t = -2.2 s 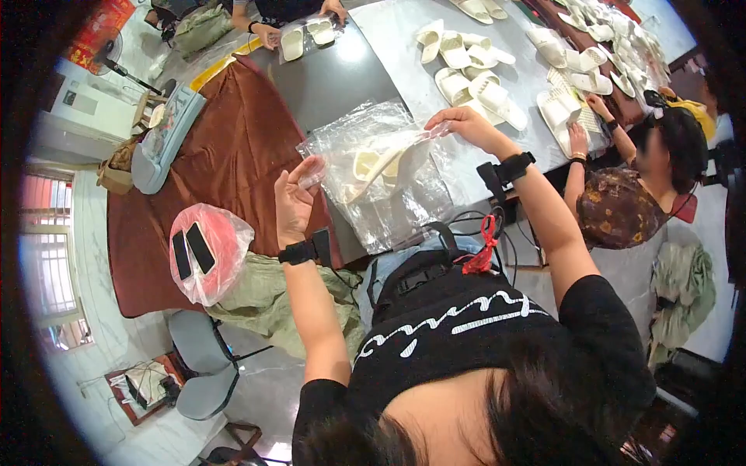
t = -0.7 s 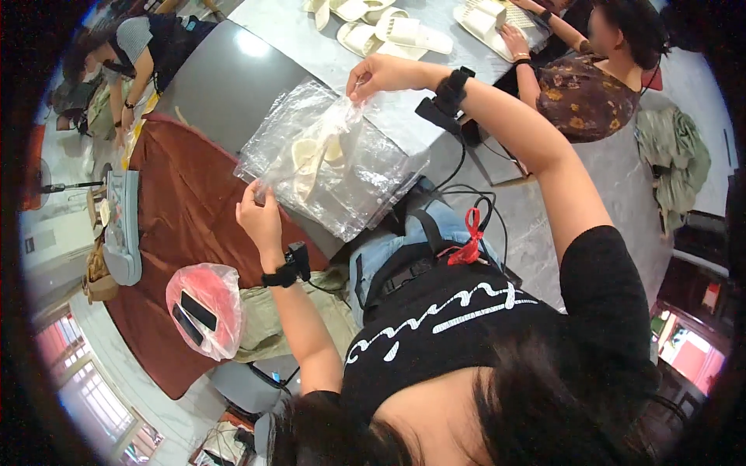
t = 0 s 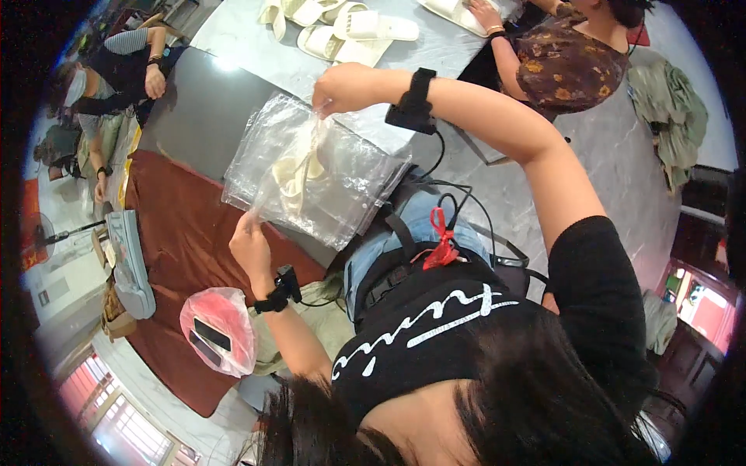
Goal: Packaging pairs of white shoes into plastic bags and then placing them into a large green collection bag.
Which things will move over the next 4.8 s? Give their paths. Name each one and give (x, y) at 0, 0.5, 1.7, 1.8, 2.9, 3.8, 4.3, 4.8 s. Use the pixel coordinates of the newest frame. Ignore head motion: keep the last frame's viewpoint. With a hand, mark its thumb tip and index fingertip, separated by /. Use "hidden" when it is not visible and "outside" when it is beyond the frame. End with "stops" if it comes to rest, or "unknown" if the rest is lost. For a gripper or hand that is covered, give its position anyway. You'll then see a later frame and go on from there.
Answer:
pair of white slippers in a clear plastic bag: (297, 170) (275, 164) (307, 153) (302, 149) (317, 137) (318, 137) (314, 152) (320, 139)
left hand: (258, 216)/(254, 209) (224, 222)/(225, 213) (259, 219)/(261, 209) (247, 225)/(251, 209) (324, 182)/(322, 167) (338, 192)/(335, 184) (337, 186)/(347, 178) (349, 186)/(337, 176)
right hand: (327, 117)/(322, 110) (298, 99)/(297, 95) (342, 114)/(339, 111) (345, 103)/(345, 101) (378, 76)/(368, 89) (365, 121)/(367, 134) (370, 135)/(361, 140) (374, 133)/(371, 140)

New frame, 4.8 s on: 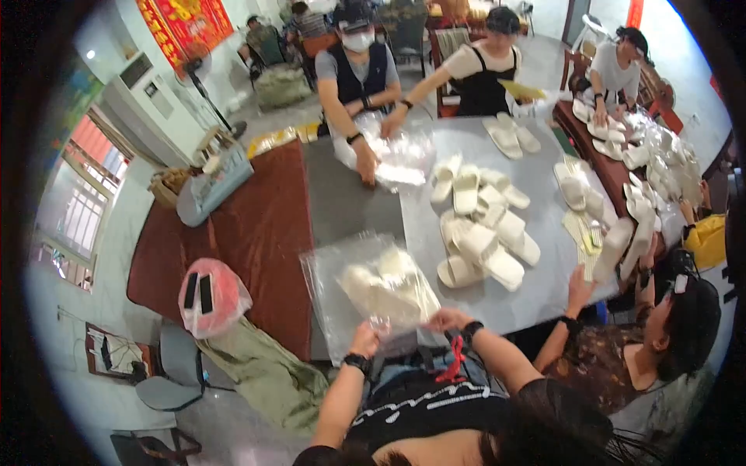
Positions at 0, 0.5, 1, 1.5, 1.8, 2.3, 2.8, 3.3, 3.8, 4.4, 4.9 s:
pair of white slippers in a clear plastic bag: (388, 291) (382, 294) (383, 290) (375, 293) (389, 304) (386, 317) (388, 315) (392, 314) (396, 305) (392, 301) (397, 295)
left hand: (375, 335)/(375, 322) (387, 334)/(389, 338) (380, 310)/(383, 314) (377, 285)/(380, 293) (381, 305)/(364, 300) (392, 318)/(387, 309) (378, 318)/(378, 313) (388, 310)/(385, 309) (390, 297)/(386, 294) (368, 291)/(367, 289) (357, 293)/(356, 288)
right hand: (422, 320)/(416, 323) (417, 318)/(425, 296) (397, 332)/(391, 310) (411, 287)/(408, 280) (411, 295)/(414, 295) (398, 315)/(395, 309) (406, 308)/(416, 303) (406, 309)/(415, 308) (419, 295)/(418, 292) (422, 284)/(427, 279) (438, 278)/(438, 273)

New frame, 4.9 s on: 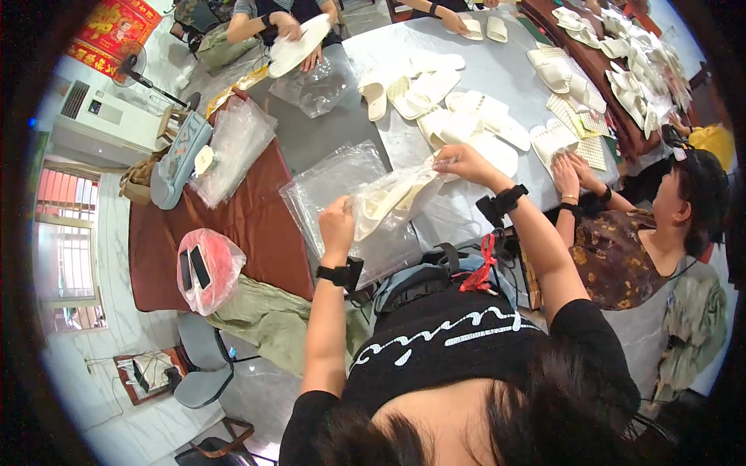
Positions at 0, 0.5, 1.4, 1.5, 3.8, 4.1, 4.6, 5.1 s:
pair of white slippers in a clear plastic bag: (394, 196) (410, 197) (369, 193) (368, 198) hidden hidden hidden hidden
left hand: (351, 203)/(349, 198) (370, 202)/(375, 195) (370, 260)/(353, 241) (365, 264)/(341, 246) (307, 333)/(311, 331) (333, 332)/(333, 336) (307, 318)/(305, 319) (329, 271)/(320, 261)
right hand: (435, 169)/(434, 165) (443, 174)/(441, 151) (426, 190)/(419, 199) (426, 189)/(419, 197) (337, 250)/(340, 248) (417, 218)/(416, 219) (472, 135)/(479, 135) (480, 127)/(498, 127)

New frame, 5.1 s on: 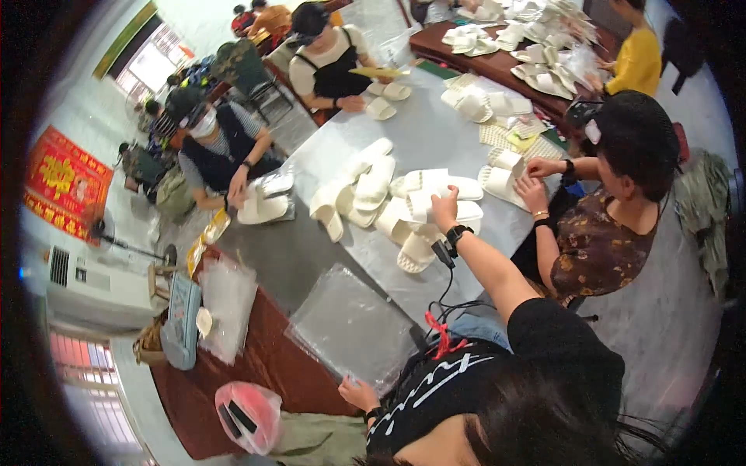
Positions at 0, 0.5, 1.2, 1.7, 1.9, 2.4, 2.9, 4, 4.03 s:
pair of white slippers: (436, 199) (433, 196) (399, 236) (416, 314) (409, 330) (409, 332) (399, 327) (356, 309) (355, 309)
clear plastic bag: (353, 331) (353, 331) (353, 331) (340, 313) (340, 317) (343, 314) (339, 316) (326, 288) (327, 287)
left hand: (358, 381)/(347, 376) (385, 365)/(381, 352) (391, 362)/(376, 346) (355, 339)/(348, 322) (343, 332)/(333, 316) (371, 335)/(369, 322) (376, 334)/(371, 320) (356, 336)/(331, 327) (357, 335)/(330, 327)
right hand: (431, 199)/(448, 188) (429, 199)/(445, 187) (410, 229)/(415, 237) (429, 279)/(435, 288) (429, 293)/(433, 305) (431, 292)/(432, 305) (412, 294)/(414, 306) (385, 302)/(377, 301) (384, 303)/(376, 301)

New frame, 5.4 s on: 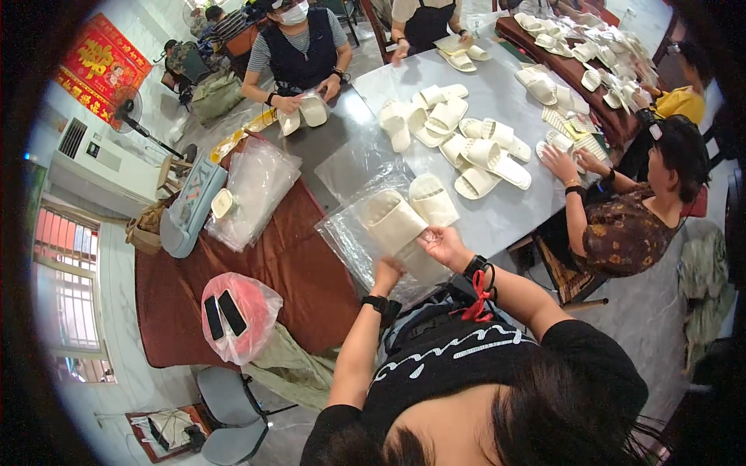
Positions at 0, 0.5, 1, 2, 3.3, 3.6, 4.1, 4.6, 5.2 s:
pair of white slippers: (410, 217) (398, 229) (391, 223) (395, 234) (407, 238) (406, 240) (407, 244) (411, 248) (423, 248)
clear plastic bag: (382, 198) (387, 222) (388, 225) (392, 228) (401, 230) (400, 231) (402, 236) (407, 244) (421, 245)
left hand: (405, 263)/(408, 260) (409, 266)/(412, 264) (353, 229)/(359, 227) (332, 239)/(325, 228) (352, 241)/(357, 248) (346, 242)/(349, 249) (350, 248)/(354, 254) (360, 254)/(351, 246) (421, 281)/(411, 254)
right hand: (435, 226)/(426, 222) (431, 208)/(417, 211) (432, 210)/(426, 202) (446, 186)/(442, 184) (452, 187)/(451, 200) (446, 186)/(447, 199) (447, 191)/(450, 193) (450, 209)/(449, 199) (445, 212)/(446, 203)

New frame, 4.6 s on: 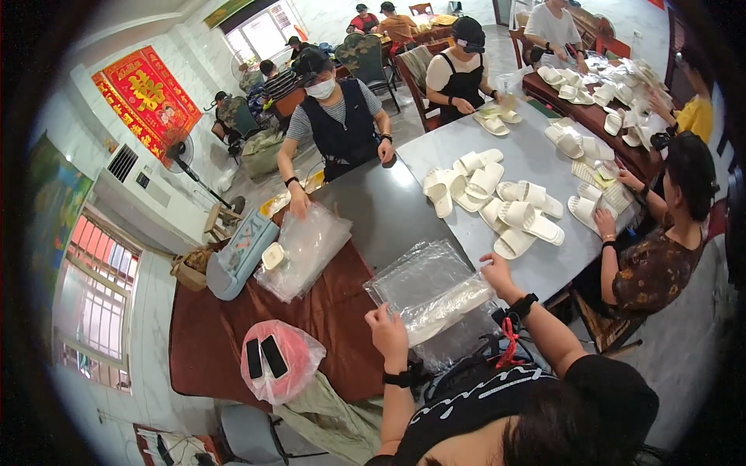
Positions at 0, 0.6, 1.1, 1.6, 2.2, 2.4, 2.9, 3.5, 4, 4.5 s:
left hand: (399, 315)/(391, 307) (456, 339)/(446, 314) (428, 316)/(426, 315) (427, 318)/(425, 317) (432, 334)/(423, 329) (425, 327)/(419, 327) (426, 338)/(428, 328) (419, 333)/(423, 325) (423, 323)/(424, 319) (425, 323)/(421, 312)
right hand: (483, 270)/(481, 261) (478, 274)/(479, 266) (470, 264)/(478, 246) (454, 316)/(454, 297) (455, 314)/(467, 296) (457, 316)/(470, 300) (463, 313)/(467, 302) (470, 309)/(465, 301) (448, 314)/(442, 309) (462, 296)/(464, 289)

